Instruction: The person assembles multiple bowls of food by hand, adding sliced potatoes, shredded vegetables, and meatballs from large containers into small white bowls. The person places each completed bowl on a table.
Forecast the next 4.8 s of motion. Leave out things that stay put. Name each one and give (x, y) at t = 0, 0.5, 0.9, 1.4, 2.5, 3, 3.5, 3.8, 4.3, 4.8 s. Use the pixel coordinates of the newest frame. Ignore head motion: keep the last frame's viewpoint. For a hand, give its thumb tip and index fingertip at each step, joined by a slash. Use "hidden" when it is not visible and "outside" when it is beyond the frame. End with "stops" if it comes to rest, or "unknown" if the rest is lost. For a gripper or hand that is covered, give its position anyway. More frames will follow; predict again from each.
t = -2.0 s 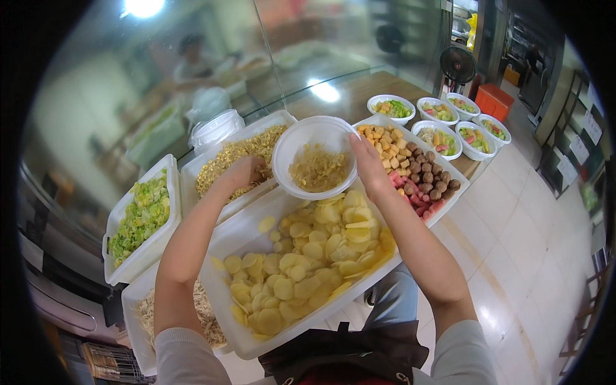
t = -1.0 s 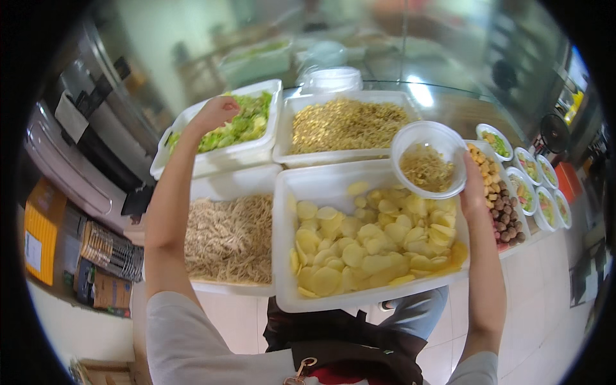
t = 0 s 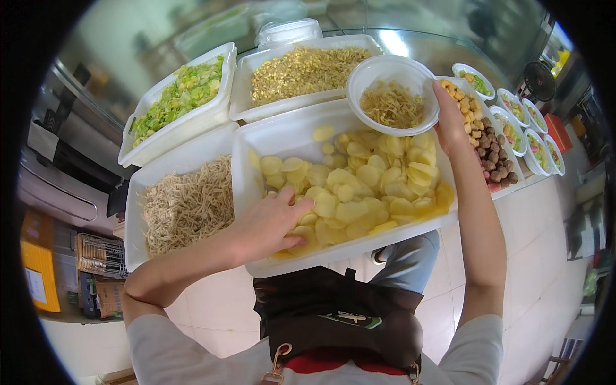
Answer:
white plastic bowl: (394, 95) (390, 97) (379, 118) (378, 116) (378, 129) (380, 126) (384, 123) (383, 123) (381, 125) (373, 117)
handful of potato slices: (300, 218) (300, 206) (374, 94) (376, 90) (373, 124) (371, 120) (373, 116) (371, 117) (372, 118) (362, 112)
handful of pale shredded strands: hidden hidden hidden hidden hidden (221, 193) (169, 168) (221, 191) (191, 174) (164, 169)
left hand: (300, 243)/(307, 209) (296, 224)/(305, 211) (384, 91)/(389, 75) (382, 72)/(383, 65) (384, 108)/(390, 106) (229, 198)/(230, 184) (160, 161)/(164, 148) (222, 200)/(228, 185) (182, 179)/(187, 159) (154, 165)/(156, 143)
right hand: (437, 82)/(427, 84) (434, 83)/(423, 86) (421, 87)/(402, 89) (420, 88)/(401, 89) (414, 91)/(400, 93) (417, 94)/(402, 95) (422, 92)/(404, 95) (419, 93)/(402, 95) (416, 95)/(402, 97) (406, 87)/(392, 91)

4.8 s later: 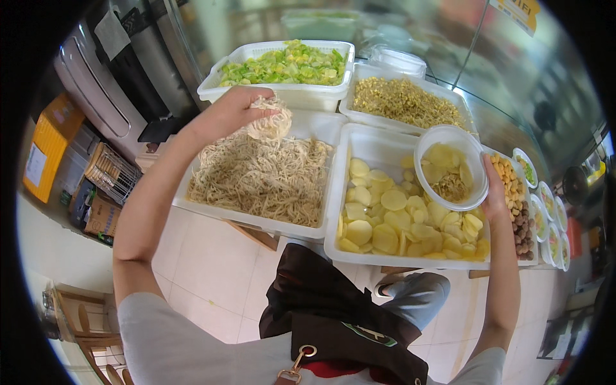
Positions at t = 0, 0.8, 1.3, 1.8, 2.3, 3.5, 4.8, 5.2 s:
white plastic bowl: (451, 167) (381, 158) (380, 177) (383, 168) (393, 169) (386, 162) (387, 166) (387, 159)
handful of potato slices: (445, 160) (379, 152) (361, 174) (386, 158) (393, 157) (390, 153) hidden hidden
handful of pale shredded strands: (269, 119) (314, 33) (383, 186) (386, 188) (394, 189) (387, 181) hidden hidden
handful of chopped lettuce: hidden hidden hidden hidden (282, 76) (351, 48) (395, 164) (385, 159)
left hand: (262, 110)/(274, 92) outside (397, 158)/(404, 156) (270, 131)/(276, 128) (286, 78)/(277, 68) (349, 51)/(354, 43) (391, 152)/(406, 148) (303, 81)/(301, 76)
right hand: (487, 156)/(472, 154) (426, 136)/(410, 136) (426, 145)/(408, 142) (428, 145)/(406, 144) (437, 148)/(417, 148) (428, 146)/(410, 143) (430, 142)/(412, 140) (432, 140)/(411, 138)

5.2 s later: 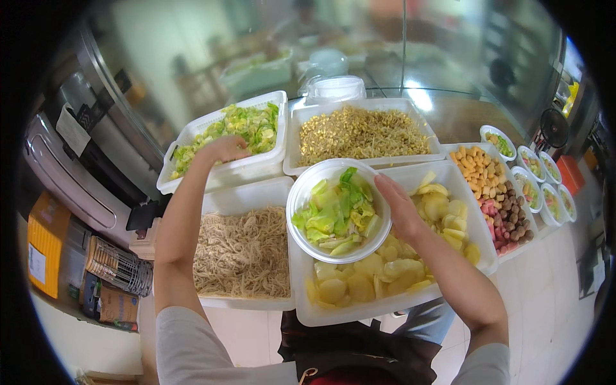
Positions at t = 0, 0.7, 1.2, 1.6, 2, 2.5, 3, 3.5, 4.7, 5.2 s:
white plastic bowl: (339, 211) (344, 199) (434, 234) (504, 320) (494, 342) (494, 342) (493, 339) (492, 333) (476, 116) (457, 124)
handful of chopped lettuce: (337, 212) (342, 201) (435, 239) (503, 320) (492, 342) (492, 341) (491, 338) (490, 332) (475, 115) (457, 123)
small bunch of lettuce pieces: (243, 148) (307, 128) hidden hidden hidden hidden hidden hidden hidden hidden
handful of sausage and tofu pieces: hidden hidden hidden hidden (518, 235) (544, 198) (518, 196) (499, 188) (495, 104) (457, 102)
left hand: (245, 149)/(243, 144) (293, 137)/(302, 126) (462, 222)/(466, 219) (488, 204)/(490, 198) (486, 236)/(489, 233) (509, 185)/(508, 180) (485, 189)/(488, 183) (471, 188)/(475, 177) (346, 194)/(350, 189) (319, 136)/(321, 132)
right hand: (378, 175)/(358, 178) (385, 171)/(365, 173) (483, 209)/(464, 202) (530, 328)/(518, 319) (512, 358)/(503, 351) (511, 360)/(503, 350) (510, 355)/(501, 346) (510, 351)/(502, 343) (492, 127)/(487, 127) (474, 115)/(477, 119)

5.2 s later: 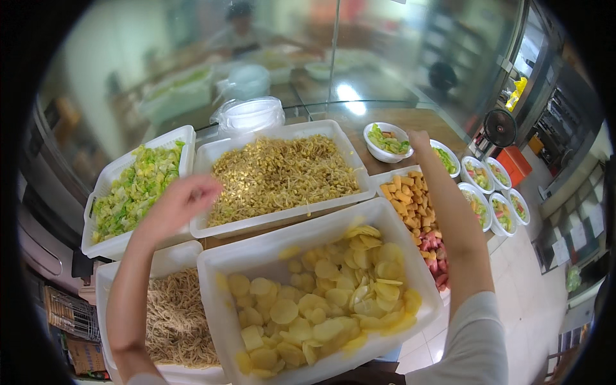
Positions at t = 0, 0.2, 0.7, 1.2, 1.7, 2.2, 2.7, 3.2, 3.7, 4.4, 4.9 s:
white plastic bowl: (250, 114) (244, 114) (350, 158) (421, 293) (363, 277) (346, 286) (460, 305) (438, 303) (387, 328) (421, 313) (415, 316)
handful of bean sprouts: hidden hidden hidden (282, 192) (265, 149) (346, 288) (452, 312) (430, 309) (374, 348) (392, 328) (387, 335)
handful of potato slices: hidden hidden hidden hidden hidden hidden (314, 329) (306, 312) (393, 338) (419, 317) (414, 319)
left hand: (214, 195)/(216, 188) (237, 125)/(236, 110) (323, 179)/(333, 164) (291, 194)/(280, 191) (276, 136)/(275, 137) (358, 275)/(368, 254) (309, 350)/(325, 323) (304, 317)/(314, 306) (396, 322)/(410, 305) (326, 318)/(327, 315) (337, 323)/(338, 318)
right hand: (404, 128)/(407, 132) (416, 159)/(415, 154) (470, 263)/(448, 245) (453, 301)/(444, 280) (401, 273)/(393, 253) (402, 269)/(385, 259) (495, 314)/(480, 301) (482, 309)/(465, 294) (446, 315)/(421, 295) (472, 312)/(450, 297) (469, 314)/(448, 297)

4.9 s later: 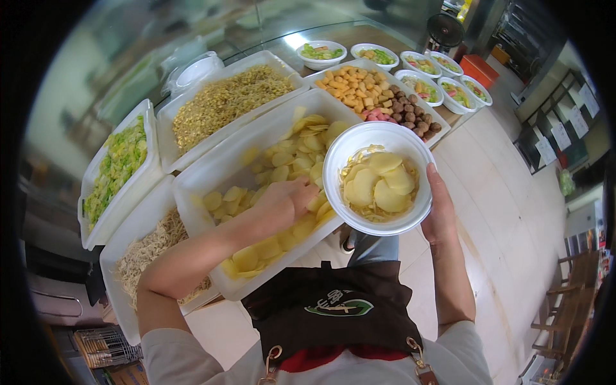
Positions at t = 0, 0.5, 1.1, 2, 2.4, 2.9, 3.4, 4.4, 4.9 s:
white plastic bowl: (379, 178) (375, 180) (347, 180) (254, 183) (192, 175) (194, 179) (196, 175) (211, 194) (311, 139)
handful of potato slices: (380, 183) (375, 183) (344, 189) (254, 191) (197, 183) hidden hidden hidden hidden
few potato slices: (310, 198) (302, 154) (332, 175) (243, 178) (193, 171) hidden hidden hidden hidden
handful of chopped lettuce: hidden hidden hidden (130, 154) (112, 122) (202, 179) (204, 175) (225, 187) (327, 143)
handful of pale shredded strands: hidden hidden hidden hidden hidden hidden (172, 256) (193, 202) (293, 133)
left hand: (309, 207)/(308, 200) (300, 156)/(297, 149) (135, 132)/(132, 128) (131, 155)/(129, 142) (112, 125)/(117, 103) (145, 170)/(149, 154) (172, 261)/(172, 252) (146, 154)/(151, 146) (267, 115)/(264, 108)
right hand: (434, 164)/(411, 159) (427, 166)/(405, 159) (398, 154)/(379, 151) (278, 145)/(274, 146) (212, 137)/(211, 142) (215, 135)/(206, 144) (219, 132)/(209, 141) (242, 139)/(222, 152) (367, 124)/(350, 119)

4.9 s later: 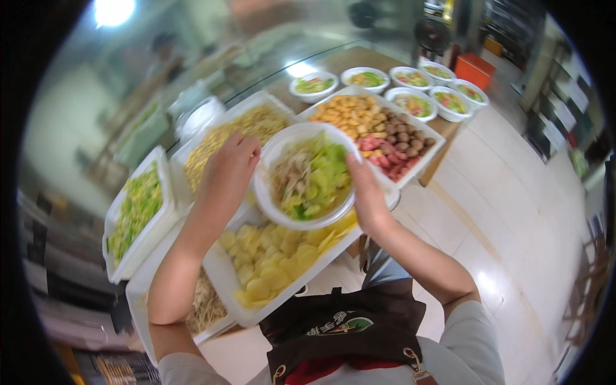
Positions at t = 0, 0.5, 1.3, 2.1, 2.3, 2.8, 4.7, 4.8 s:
white plastic bowl: (308, 176) (442, 207) (468, 233) (464, 235) (463, 236) (453, 223) (339, 66) (341, 66)
handful of chopped lettuce: (323, 178) (451, 212) (472, 239) (468, 242) (467, 242) (458, 231) (342, 67) (343, 67)
handful of pale shredded strands: (291, 173) (429, 199) (461, 222) (457, 224) (456, 224) (446, 212) hidden hidden
handful of sausage and tofu pieces: hidden (360, 126) (370, 160) (357, 137) (370, 159) (385, 133) (332, 64) (333, 64)
left hand: (263, 161)/(259, 155) (357, 130)/(364, 126) (372, 165)/(374, 161) (362, 147)/(363, 140) (372, 163)/(373, 157) (393, 142)/(392, 139) (180, 251)/(182, 253) (186, 218)/(186, 218)
right hand: (356, 156)/(344, 152) (486, 210)/(467, 203) (501, 243)/(486, 235) unknown

